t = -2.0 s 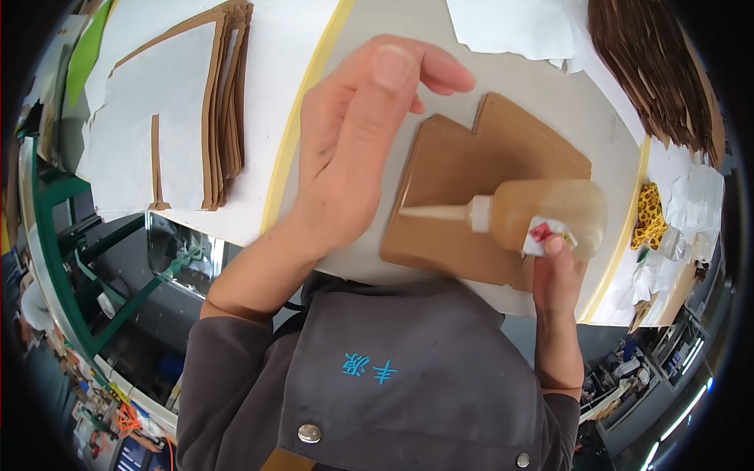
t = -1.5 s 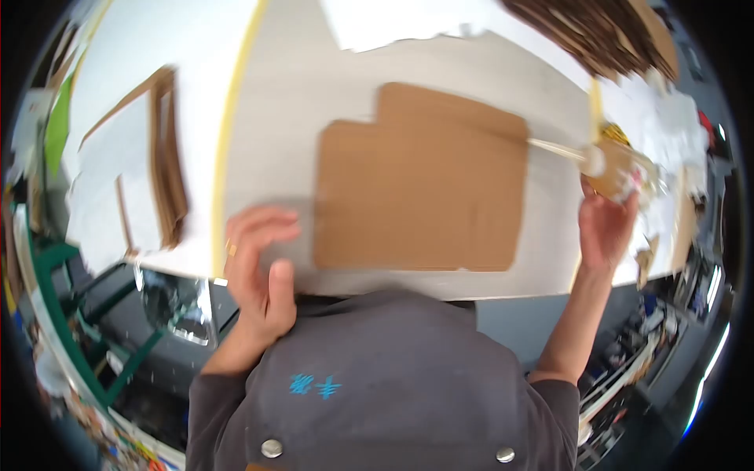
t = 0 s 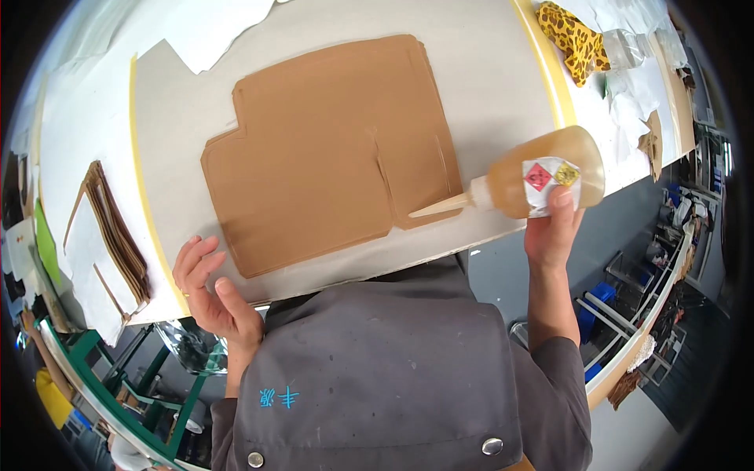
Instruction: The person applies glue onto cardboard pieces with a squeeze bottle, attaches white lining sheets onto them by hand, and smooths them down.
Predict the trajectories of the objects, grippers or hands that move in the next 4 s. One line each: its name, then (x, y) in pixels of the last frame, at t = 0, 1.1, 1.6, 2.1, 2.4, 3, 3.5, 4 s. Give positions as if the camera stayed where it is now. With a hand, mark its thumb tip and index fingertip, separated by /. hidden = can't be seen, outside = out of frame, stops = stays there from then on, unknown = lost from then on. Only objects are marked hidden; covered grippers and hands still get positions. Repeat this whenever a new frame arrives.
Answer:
glue squeeze bottle: (537, 177) (525, 138) (515, 134) (505, 243) (413, 281) (586, 91) (587, 81) (587, 81)
white lining sheet: (212, 26) (212, 26) (212, 26) (212, 26) (212, 26) (212, 26) outside (183, 18)
left hand: (217, 277)/(219, 253) (229, 274)/(230, 259) (229, 274)/(230, 261) (215, 281)/(216, 261) (211, 285)/(201, 270) (203, 254)/(198, 257) (169, 113)/(160, 106) (154, 51)/(165, 68)
right hand: (563, 193)/(567, 149) (535, 155)/(542, 119) (519, 149)/(534, 98) (499, 282)/(530, 208) (398, 320)/(437, 215) (576, 102)/(589, 87) (229, 45)/(219, 40) (169, 41)/(183, 37)

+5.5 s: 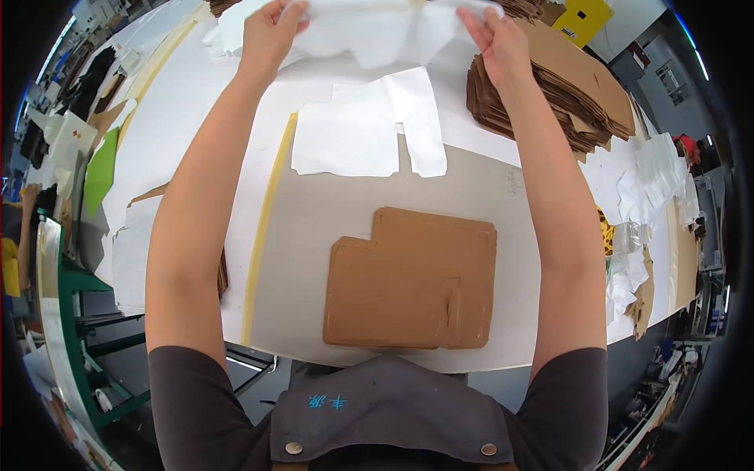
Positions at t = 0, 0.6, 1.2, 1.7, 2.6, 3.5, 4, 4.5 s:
white lining sheet: (379, 28) (378, 145) (371, 139) (377, 136) (376, 140) (408, 263) (416, 257) (411, 254)
left hand: (302, 5)/(305, 9) (316, 170)/(323, 162) (328, 156)/(305, 133) (328, 160)/(302, 144) (325, 143)/(314, 123) (337, 282)/(351, 273) (355, 274)/(368, 260) (355, 272)/(364, 260)
right hand: (486, 5)/(481, 9) (463, 177)/(453, 166) (441, 160)/(455, 155) (439, 164)/(452, 166) (449, 163)/(454, 149) (488, 297)/(481, 270) (494, 284)/(493, 247) (488, 285)/(484, 248)

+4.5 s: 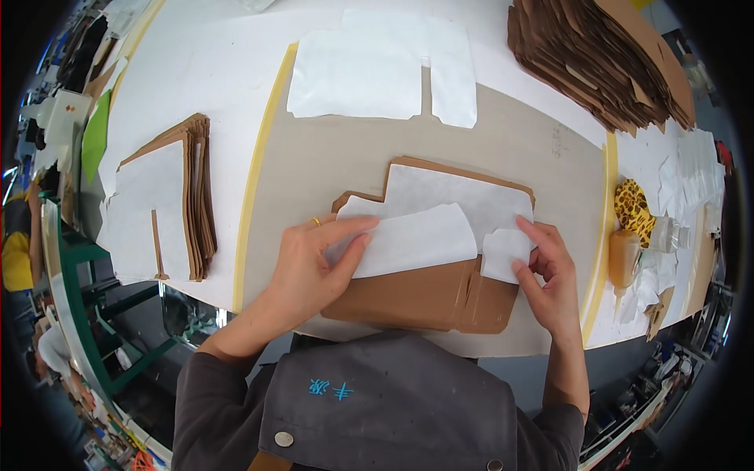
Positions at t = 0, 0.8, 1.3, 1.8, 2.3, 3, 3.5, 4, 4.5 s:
white lining sheet: (430, 221) (446, 225) (427, 222) (425, 221) (451, 219) (446, 203) (438, 199) (441, 224) (434, 243)
left hand: (358, 238)/(371, 223) (365, 236)/(375, 220) (344, 245)/(353, 223) (342, 243)/(345, 218) (399, 245)/(403, 195) unknown
right hand: (518, 266)/(521, 221) (516, 263)/(518, 224) (515, 258)/(513, 222) (515, 261)/(513, 221) (516, 260)/(518, 226) (517, 259)/(520, 227) (517, 262)/(522, 232) (522, 253)/(530, 236) (527, 287)/(536, 272)

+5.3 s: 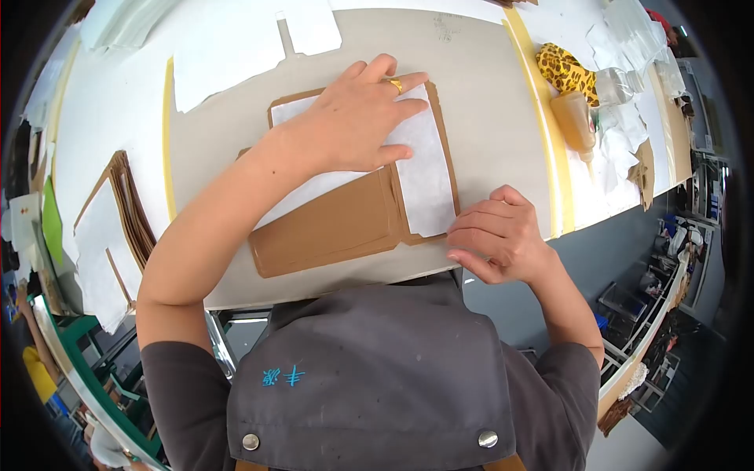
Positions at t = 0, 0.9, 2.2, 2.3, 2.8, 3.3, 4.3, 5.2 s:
glue squeeze bottle: (574, 122) (574, 122) (574, 122) (574, 122) (574, 122) (574, 122) hidden (563, 138)
brown notched cardboard piece: (348, 214) (348, 214) (348, 214) (348, 214) (348, 214) (379, 199) (133, 212) (121, 223)
white lining sheet: (365, 162) (352, 143) (333, 172) (333, 172) (333, 172) (329, 184) (116, 255) (103, 253)
yellow leopard-print cloth: (567, 72) (567, 72) (567, 72) (567, 72) (567, 72) (567, 72) (550, 70) (548, 89)
left hand: (399, 149)/(416, 106) (343, 182)/(323, 114) (352, 281)/(362, 210) (373, 283)/(398, 228) (291, 255)/(237, 196) (237, 231)/(250, 222) (113, 235)/(87, 221) (254, 154)/(251, 112)
right hand: (457, 244)/(456, 228) (405, 136)/(417, 64) (398, 81)/(398, 40) (359, 96)/(351, 64) (358, 87)/(356, 81) (432, 137)/(441, 120) (515, 81)/(539, 47) (570, 159)/(570, 131)

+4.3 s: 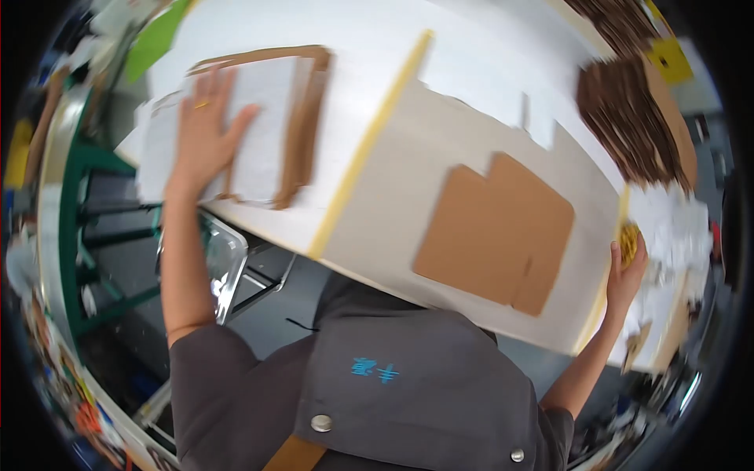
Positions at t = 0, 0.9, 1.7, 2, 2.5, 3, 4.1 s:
glue squeeze bottle: hidden (616, 291) (595, 290) (593, 291) (589, 287) (560, 232) (545, 217)
white lining sheet: (242, 132) (232, 115) stops
left hand: (251, 110)/(230, 69) (506, 190)/(526, 165) (485, 156)/(490, 144) (483, 157)/(491, 144) (483, 157)/(495, 144) (483, 156)/(496, 142) (474, 130)/(485, 120)
right hand: (614, 242)/(636, 230) (617, 304)/(624, 289) (603, 292)/(602, 284) (601, 293)/(601, 288) (594, 286)/(598, 282) (559, 237)/(571, 225) (545, 227)/(555, 203)

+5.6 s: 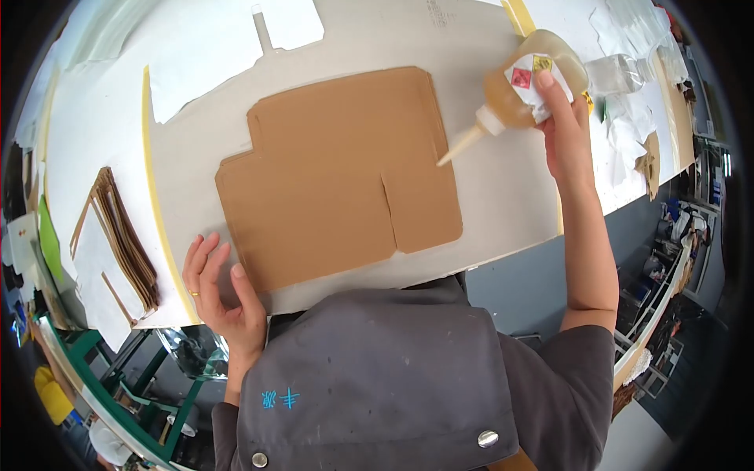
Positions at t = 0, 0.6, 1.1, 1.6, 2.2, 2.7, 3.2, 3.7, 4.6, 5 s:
glue squeeze bottle: (530, 82) (538, 212) (513, 100) (555, 178) (509, 164) (512, 251) (357, 260) (543, 167) (559, 153) (559, 153)
white lining sheet: (224, 45) (224, 45) (224, 45) (224, 45) (224, 45) (224, 45) (224, 45) (224, 45) outside (204, 50)
left hand: (233, 267)/(226, 244) (235, 270)/(230, 248) (235, 268)/(230, 248) (234, 271)/(233, 249) (237, 272)/(234, 254) (231, 275)/(213, 252) (226, 283)/(200, 264) (196, 263)/(177, 232) (184, 119)/(171, 97) (170, 89)/(121, 55)
right hand: (538, 69)/(526, 63) (549, 231)/(563, 186) (518, 104)/(517, 69) (567, 191)/(550, 153) (512, 174)/(523, 138) (513, 278)/(523, 225) (349, 291)/(374, 213) (540, 157)/(550, 121) outside (137, 50)/(140, 46)

